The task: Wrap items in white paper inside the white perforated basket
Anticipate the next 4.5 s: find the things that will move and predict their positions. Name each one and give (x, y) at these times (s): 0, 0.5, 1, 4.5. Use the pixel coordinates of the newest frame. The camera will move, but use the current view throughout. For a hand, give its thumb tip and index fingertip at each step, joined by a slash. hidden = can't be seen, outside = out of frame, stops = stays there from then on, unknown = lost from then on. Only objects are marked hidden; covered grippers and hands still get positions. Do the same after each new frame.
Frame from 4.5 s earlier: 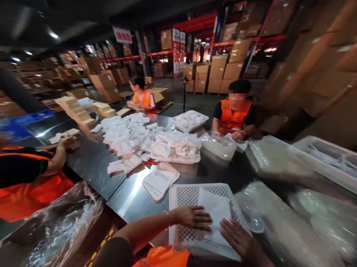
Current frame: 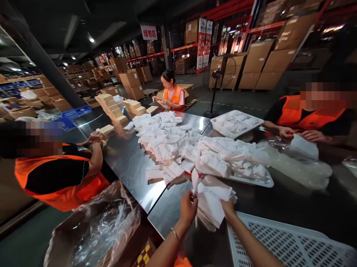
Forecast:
stack of printed white paper sleeves: (212, 200) (212, 201) (216, 203) (223, 216)
left hand: (195, 197)/(194, 200) (218, 202)/(221, 200) (202, 199)/(199, 186) outside

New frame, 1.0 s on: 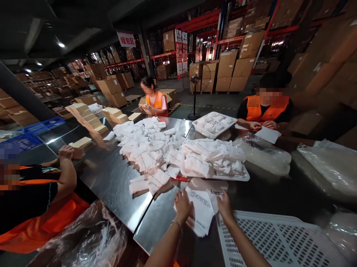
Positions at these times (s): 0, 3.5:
stack of printed white paper sleeves: (202, 205) (208, 217)
left hand: (190, 202)/(186, 190) outside

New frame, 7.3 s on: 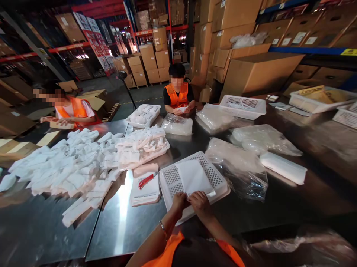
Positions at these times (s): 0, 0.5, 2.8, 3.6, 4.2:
left hand: (191, 194)/(184, 198) (187, 192)/(183, 195) (179, 191)/(178, 190) (186, 190)/(191, 185) (180, 180)/(183, 188)
right hand: (188, 196)/(189, 201) (186, 196)/(186, 201) outside/(285, 256) (204, 181)/(195, 183) (205, 173)/(206, 180)

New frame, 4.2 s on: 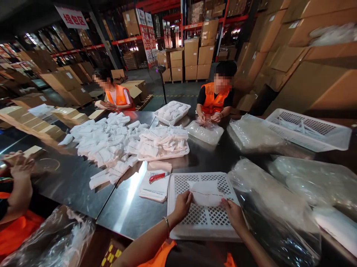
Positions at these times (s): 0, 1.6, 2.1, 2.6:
left hand: (190, 193)/(192, 202) (142, 159)/(147, 158) (154, 188)/(160, 187) (155, 172)/(157, 172)

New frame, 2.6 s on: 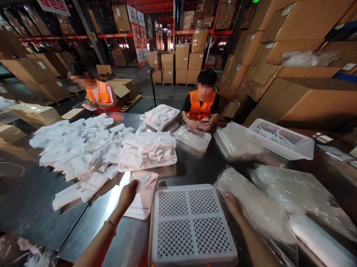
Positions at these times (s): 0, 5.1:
white paper sleeve: (144, 186) (187, 190)
left hand: (137, 186)/(140, 185) (181, 218)/(192, 218)
right hand: (225, 196)/(222, 195) (187, 214)/(186, 209)

